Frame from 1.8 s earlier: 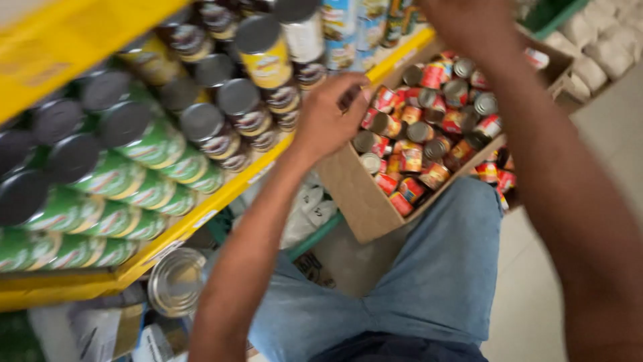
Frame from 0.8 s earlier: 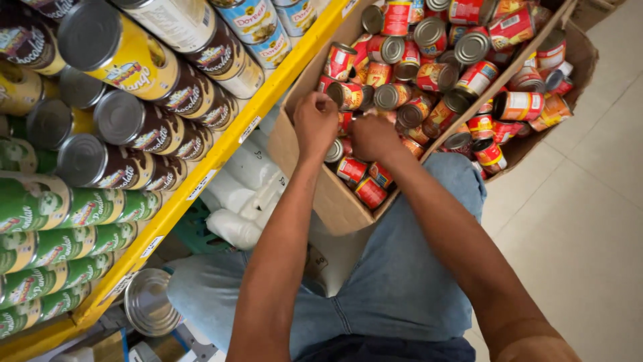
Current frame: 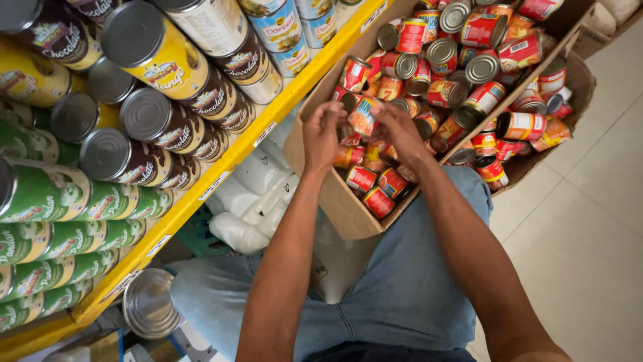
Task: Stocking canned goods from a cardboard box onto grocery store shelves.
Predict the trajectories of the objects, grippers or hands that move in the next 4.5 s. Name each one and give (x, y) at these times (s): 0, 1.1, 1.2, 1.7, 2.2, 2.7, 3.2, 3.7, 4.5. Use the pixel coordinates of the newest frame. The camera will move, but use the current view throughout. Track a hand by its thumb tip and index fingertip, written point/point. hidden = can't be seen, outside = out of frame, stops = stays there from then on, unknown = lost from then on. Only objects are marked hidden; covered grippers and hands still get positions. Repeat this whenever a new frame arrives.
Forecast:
red Bingo corned beef can: (363, 115) outside hidden hidden hidden hidden hidden hidden hidden
left hand: (335, 106)/(340, 105) (117, 27)/outside outside unknown
right hand: (373, 112)/(367, 110) outside outside unknown

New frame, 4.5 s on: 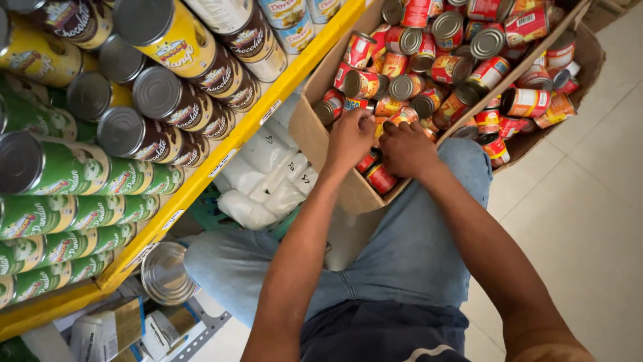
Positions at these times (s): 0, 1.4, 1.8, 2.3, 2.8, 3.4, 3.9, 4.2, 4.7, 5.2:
red Bingo corned beef can: hidden (395, 103) (352, 75) outside hidden hidden hidden hidden hidden hidden
left hand: (373, 116)/(370, 115) (369, 120)/(366, 106) (371, 117)/(330, 60) (33, 106)/outside unknown
right hand: (389, 159)/(387, 147) (397, 114)/(401, 93) (368, 96)/(390, 83) (84, 63)/outside unknown

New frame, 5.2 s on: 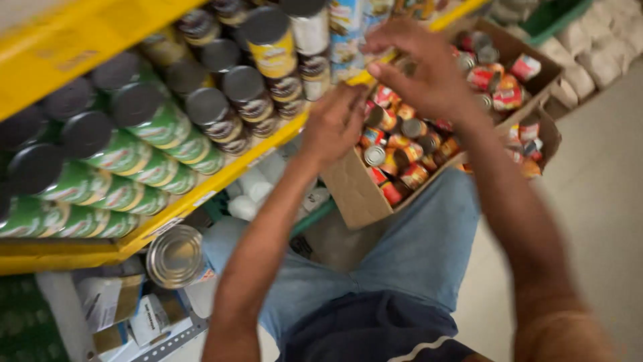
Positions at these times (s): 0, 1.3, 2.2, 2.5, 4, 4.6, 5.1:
red Bingo corned beef can: hidden hidden (387, 172) (383, 172) outside hidden hidden
left hand: (360, 107)/(363, 93) (383, 118)/(374, 109) (382, 175)/(382, 160) (376, 166)/(384, 155) outside outside outside
right hand: (369, 71)/(372, 58) (416, 138)/(418, 126) (386, 180)/(386, 163) (385, 186)/(390, 167) outside outside outside

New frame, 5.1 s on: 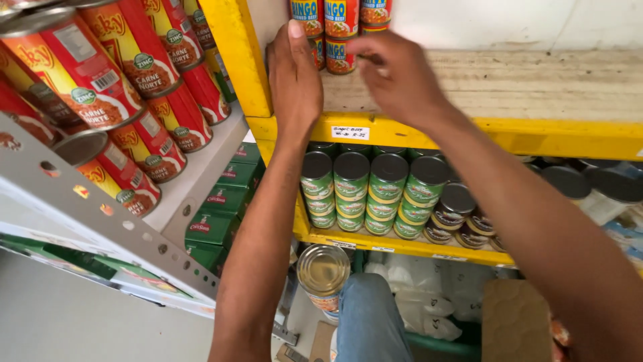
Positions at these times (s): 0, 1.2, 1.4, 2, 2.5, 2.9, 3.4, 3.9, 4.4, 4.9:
red Bingo corned beef can: hidden hidden (554, 356) (600, 348) (620, 331) (635, 282) (486, 76) (288, 20) (287, 36) (291, 32)
left hand: (296, 31)/(294, 23) (570, 338)/(587, 337) (565, 332)/(582, 331) (592, 345)/(593, 323) (587, 309)/(602, 310) (593, 272)/(611, 252) (446, 115)/(449, 63) (262, 47)/(265, 31) (262, 46)/(271, 28) (268, 49)/(286, 31)
right hand: (363, 63)/(351, 49) outside/(555, 345) outside/(556, 346) (582, 351)/(611, 332) (604, 343)/outside (614, 301)/outside (485, 113)/(518, 58) (292, 9)/(302, 2) (288, 28)/(296, 32) (298, 64)/(304, 50)

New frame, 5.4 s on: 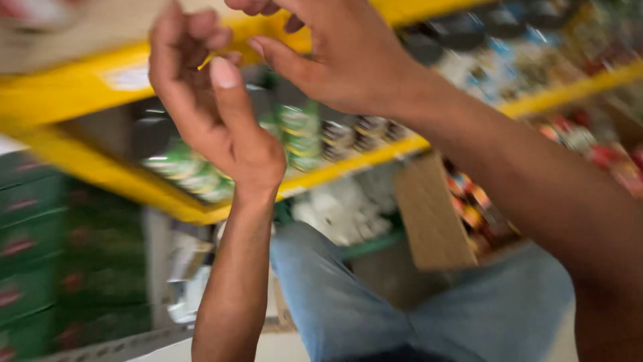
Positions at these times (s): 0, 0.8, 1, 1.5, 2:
left hand: (222, 69)/(186, 32) (499, 199)/(499, 197) (491, 204)/(485, 203) (455, 175)/(444, 177) (455, 172)/(447, 175)
right hand: (269, 50)/(251, 5) (553, 206)/(550, 193) (531, 198)/(532, 187) (469, 179)/(474, 162) (463, 171)/(474, 154)

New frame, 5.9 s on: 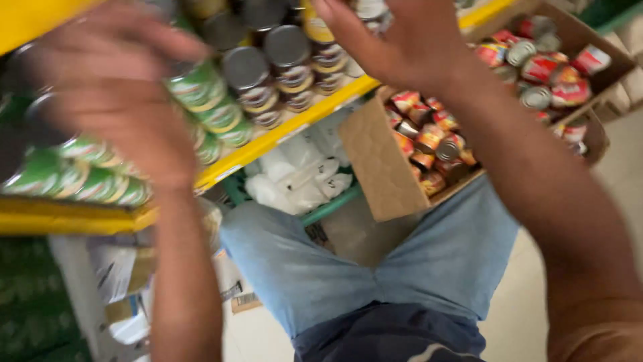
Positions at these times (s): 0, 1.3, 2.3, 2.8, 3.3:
left hand: (179, 78)/(173, 59) (398, 109)/(380, 118) (406, 108)/(409, 105) (416, 108)/(410, 97) (407, 132)/(400, 118)

